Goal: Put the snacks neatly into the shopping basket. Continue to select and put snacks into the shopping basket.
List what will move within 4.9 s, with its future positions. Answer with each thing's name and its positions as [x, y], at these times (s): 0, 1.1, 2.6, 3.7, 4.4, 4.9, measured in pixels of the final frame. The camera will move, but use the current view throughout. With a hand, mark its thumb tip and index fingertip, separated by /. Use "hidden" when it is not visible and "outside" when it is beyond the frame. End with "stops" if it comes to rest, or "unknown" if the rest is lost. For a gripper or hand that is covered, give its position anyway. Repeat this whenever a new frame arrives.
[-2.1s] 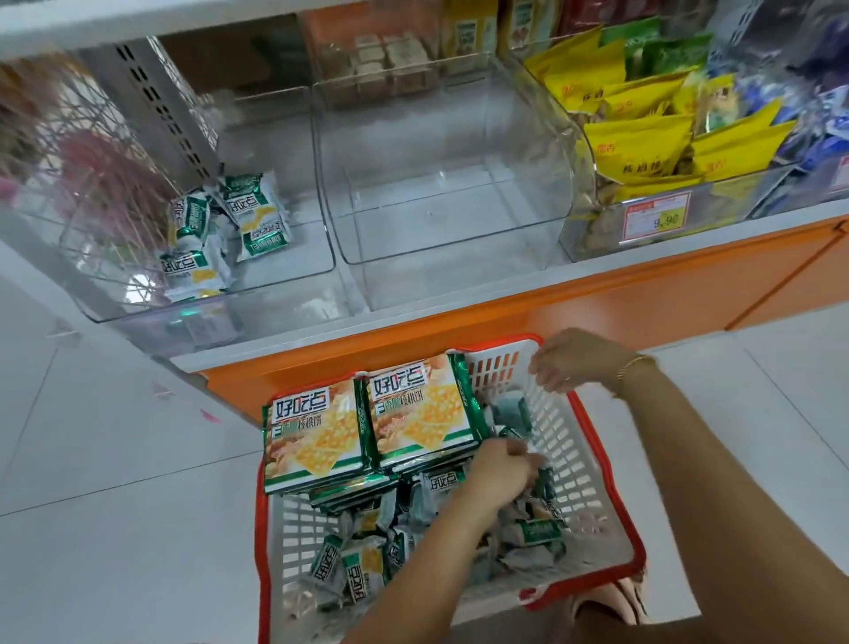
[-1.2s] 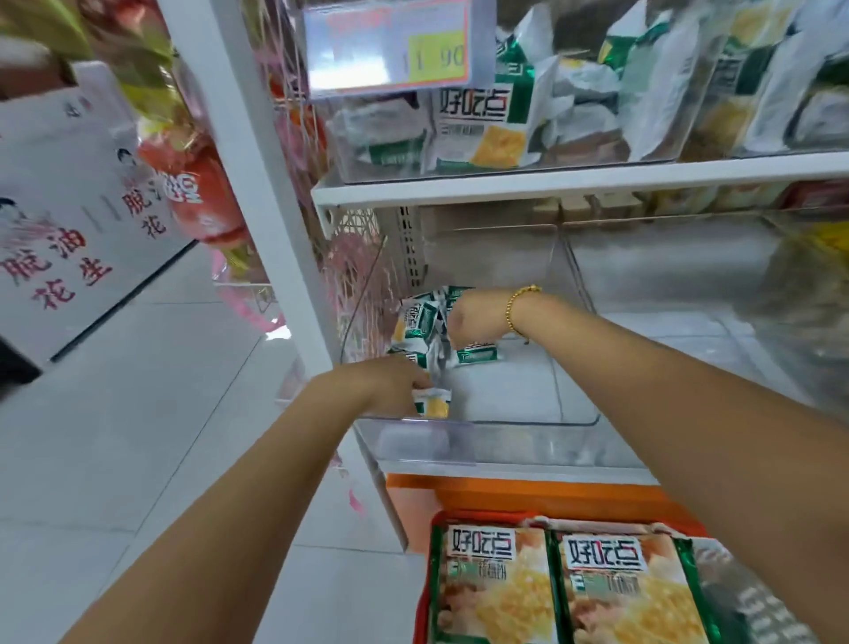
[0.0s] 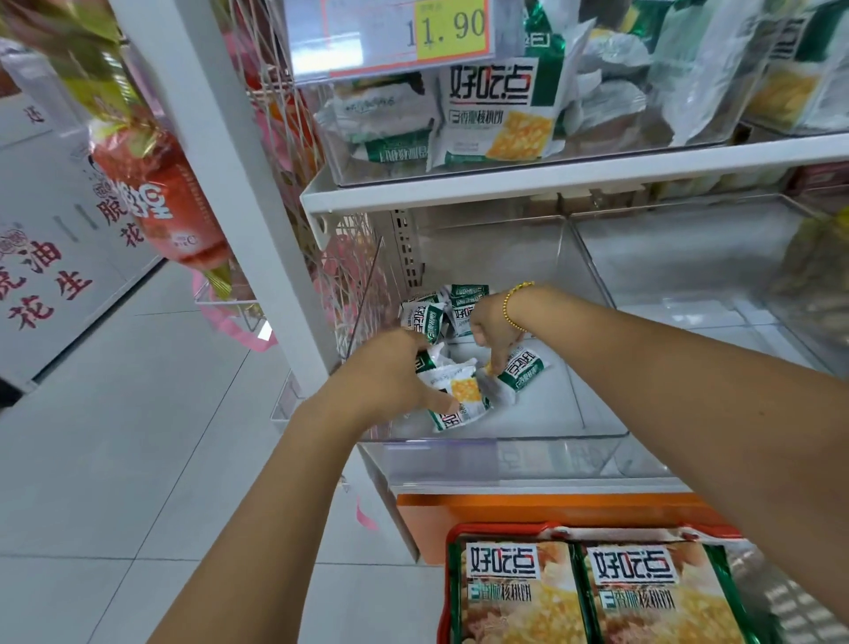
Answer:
green and white snack packet: [515, 367] [484, 334] outside hidden hidden hidden
left hand: [460, 404]/[428, 333] [471, 412]/[424, 334] outside [429, 389]/[429, 362] [452, 437]/[429, 419] [442, 425]/[424, 388]
right hand: [493, 378]/[493, 344] [481, 355]/[493, 326] [841, 625]/[829, 642] [403, 325]/[434, 316] [409, 363]/[438, 354] [424, 375]/[444, 364]

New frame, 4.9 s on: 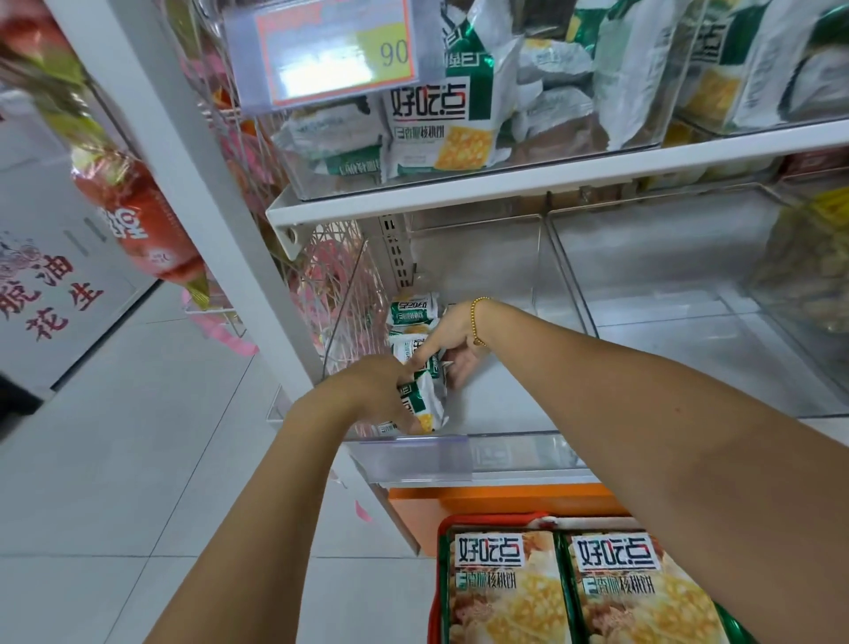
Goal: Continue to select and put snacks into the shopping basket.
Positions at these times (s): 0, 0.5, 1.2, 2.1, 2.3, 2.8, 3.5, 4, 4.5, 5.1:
green and white snack packets: [413, 315] [421, 306] [445, 325] [480, 343] [486, 359] [670, 438] outside hidden hidden hidden
green and white snack packets: [423, 389] [485, 252] [507, 264] [571, 273] [622, 287] outside outside stops
left hand: [424, 421]/[409, 386] [441, 291]/[421, 300] [465, 324]/[431, 317] [498, 351]/[457, 310] [503, 374]/[472, 333] [761, 529]/[693, 407] outside [456, 301]/[445, 325] [445, 338]/[425, 319] [466, 359]/[433, 342]
right hand: [408, 373]/[431, 361] [463, 268]/[484, 241] [489, 277]/[515, 226] [550, 294]/[563, 272] [596, 308]/[614, 277] outside outside [564, 308]/[552, 310] [505, 336]/[508, 320] [501, 343]/[516, 301]

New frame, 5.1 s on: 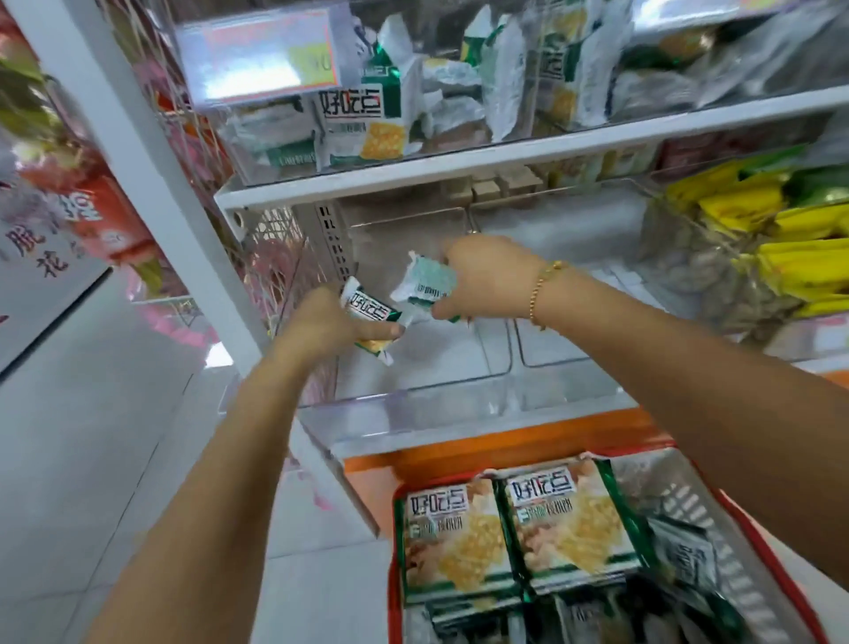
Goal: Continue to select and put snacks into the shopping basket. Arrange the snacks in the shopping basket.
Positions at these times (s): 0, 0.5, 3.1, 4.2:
green and white snack packet: [371, 319] outside hidden hidden
pale green snack packet: [424, 285] outside hidden hidden
green and white biscuit packet: [366, 112] hidden [385, 101] outside
left hand: [402, 325]/[372, 313] outside/[480, 619] [284, 37]/[273, 48] [375, 85]/[367, 20]
right hand: [430, 307]/[441, 273] outside [387, 89]/[385, 84] outside

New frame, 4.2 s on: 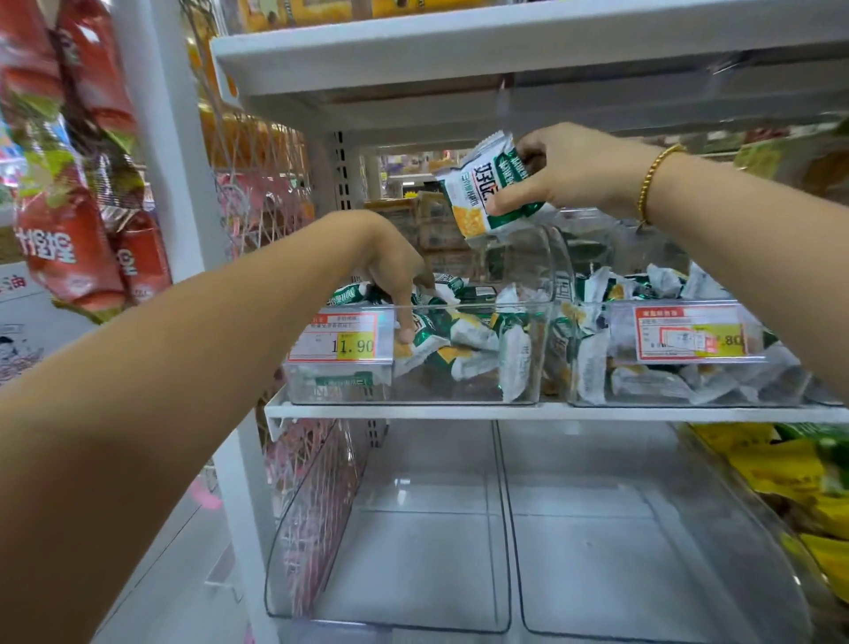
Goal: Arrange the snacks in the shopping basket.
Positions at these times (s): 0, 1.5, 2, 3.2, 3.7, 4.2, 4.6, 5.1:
green and white biscuit packet: [491, 186] outside outside hidden hidden hidden hidden hidden
green and white snack packets: [422, 335] outside outside hidden hidden hidden hidden hidden
green and white snack packets: hidden hidden hidden [358, 295] [371, 290] [383, 286] [385, 269] [364, 205]
green and white snack packets: hidden hidden hidden hidden hidden [436, 289] [450, 288] [440, 257]
left hand: [416, 332]/[423, 275] outside/[477, 628] outside [368, 289]/[372, 272] unknown
right hand: [478, 207]/[496, 181] outside outside [442, 317]/[455, 308] unknown

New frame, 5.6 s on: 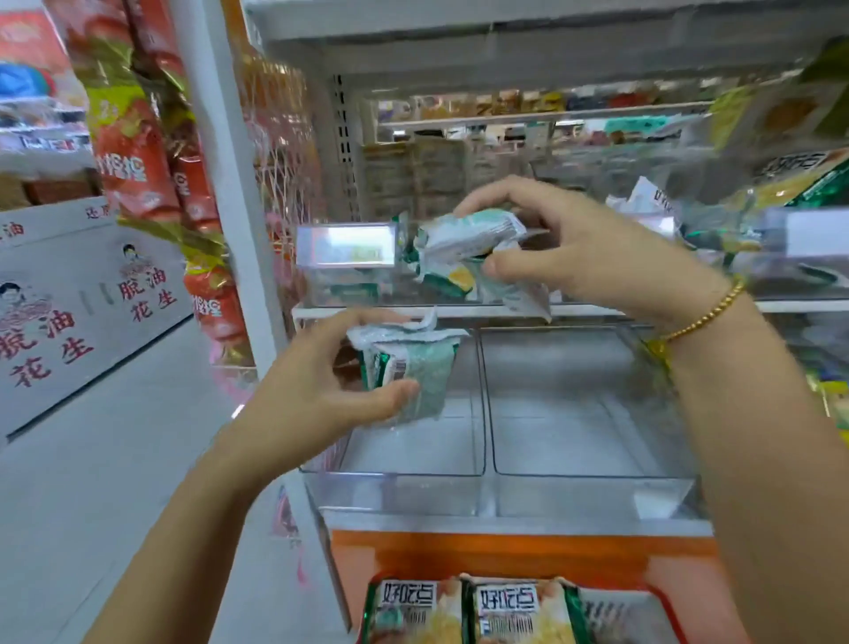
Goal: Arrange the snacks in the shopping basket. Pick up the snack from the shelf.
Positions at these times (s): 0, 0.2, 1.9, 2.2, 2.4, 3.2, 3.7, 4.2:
green and white snack packets: [407, 368] [439, 549] hidden hidden hidden hidden hidden hidden
green and white snack packets: [480, 255] [505, 461] hidden hidden hidden hidden hidden hidden
pale green snack packets: hidden hidden hidden hidden hidden [448, 155] [473, 143] [473, 148]
green and white snack packets: hidden hidden hidden hidden hidden [369, 213] [373, 233] hidden
left hand: [426, 391]/[417, 327] [462, 561]/[461, 515] [331, 262]/[328, 219] [332, 256]/[326, 213] [332, 249]/[327, 198] [361, 172]/[361, 185] [408, 238]/[392, 221] [392, 261]/[380, 244]
right hand: [481, 263]/[455, 220] [513, 480]/[484, 435] unknown

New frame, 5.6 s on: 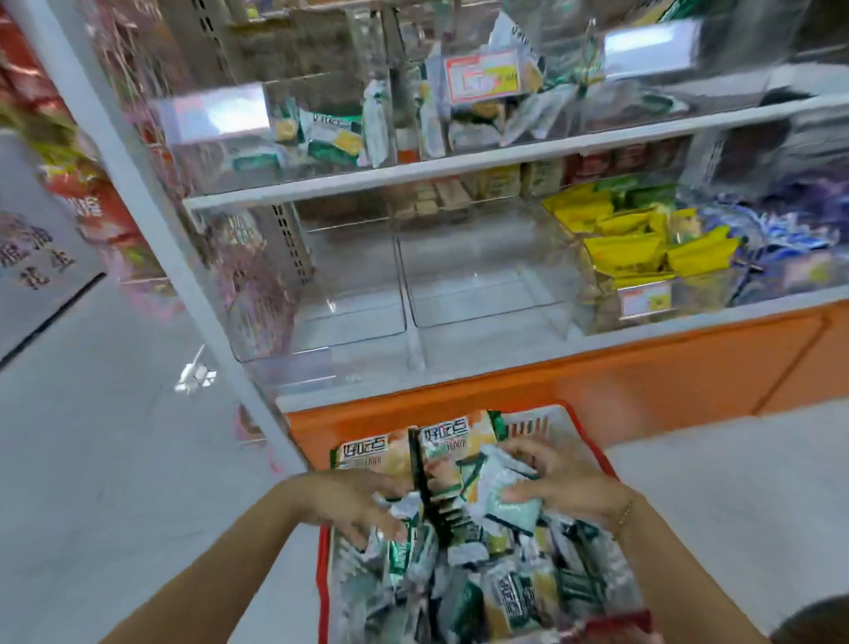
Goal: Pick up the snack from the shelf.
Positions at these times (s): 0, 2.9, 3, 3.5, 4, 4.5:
green and white biscuit packets: hidden [497, 49] [498, 45] outside outside outside
green and white snack packet: hidden hidden hidden hidden [513, 60] outside
left hand: [406, 531]/[409, 491] [397, 30]/[388, 7] [399, 31]/[388, 9] [477, 4]/outside [514, 61]/[495, 52] outside
right hand: [490, 492]/[484, 452] [485, 71]/[486, 82] [479, 70]/[485, 77] outside outside outside

